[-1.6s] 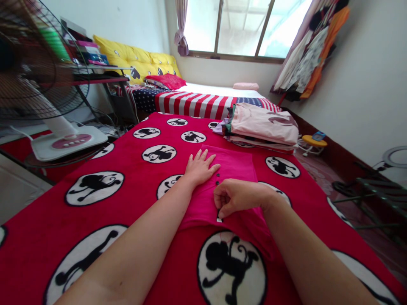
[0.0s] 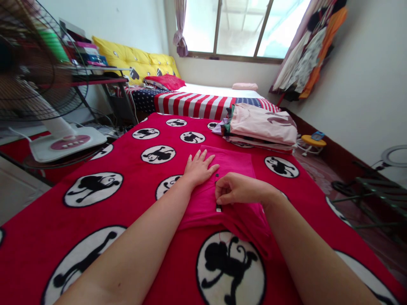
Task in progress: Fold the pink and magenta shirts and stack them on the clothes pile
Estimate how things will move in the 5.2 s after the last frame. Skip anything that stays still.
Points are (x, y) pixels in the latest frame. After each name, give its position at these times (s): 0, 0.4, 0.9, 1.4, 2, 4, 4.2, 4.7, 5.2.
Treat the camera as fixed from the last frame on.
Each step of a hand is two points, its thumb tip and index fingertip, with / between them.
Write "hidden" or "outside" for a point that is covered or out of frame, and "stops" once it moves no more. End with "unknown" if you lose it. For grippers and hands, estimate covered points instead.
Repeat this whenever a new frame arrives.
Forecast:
magenta buttoned shirt: (225, 191) (225, 193) (225, 193) (225, 193) (223, 193) (264, 111) stops
right hand: (219, 203)/(220, 203) (226, 164)/(225, 160) (230, 166)/(237, 156) (233, 166)/(235, 158) (239, 165)/(235, 160) (302, 98)/(308, 95) (276, 129)/(280, 124) (215, 178)/(209, 179) (217, 176)/(211, 175)

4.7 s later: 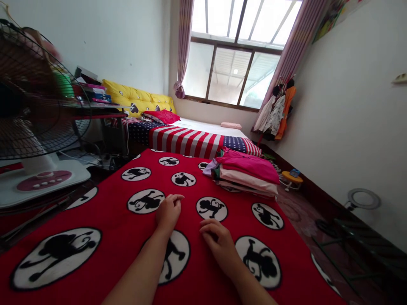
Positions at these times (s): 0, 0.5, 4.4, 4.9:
magenta buttoned shirt: (248, 165) (248, 165) hidden (83, 237)
pale pink shirt: (247, 180) (247, 180) hidden (149, 170)
right hand: (205, 236)/(199, 237) (207, 234)/(201, 232) (216, 268)/(216, 267) (212, 282)/(210, 282)

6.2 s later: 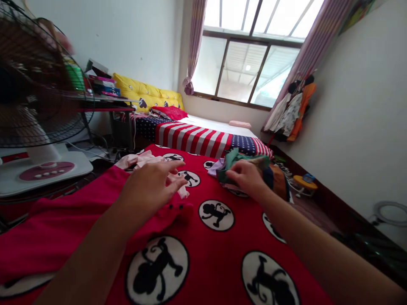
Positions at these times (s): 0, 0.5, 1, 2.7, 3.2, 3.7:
green printed shirt: (240, 164) (162, 205) (152, 240) stops
orange and navy striped shirt: (277, 181) (250, 173) (211, 179) (181, 223) (157, 188) (157, 211)
left hand: (186, 182)/(186, 167) (170, 161)/(165, 157) (194, 188)/(189, 170) (190, 178)/(188, 176) (154, 126)/(157, 119) (177, 191)/(178, 181)
right hand: (229, 178)/(231, 182) (256, 179)/(258, 178) (220, 206)/(226, 203) (209, 220)/(207, 213) (212, 216)/(209, 212) (262, 179)/(265, 179)

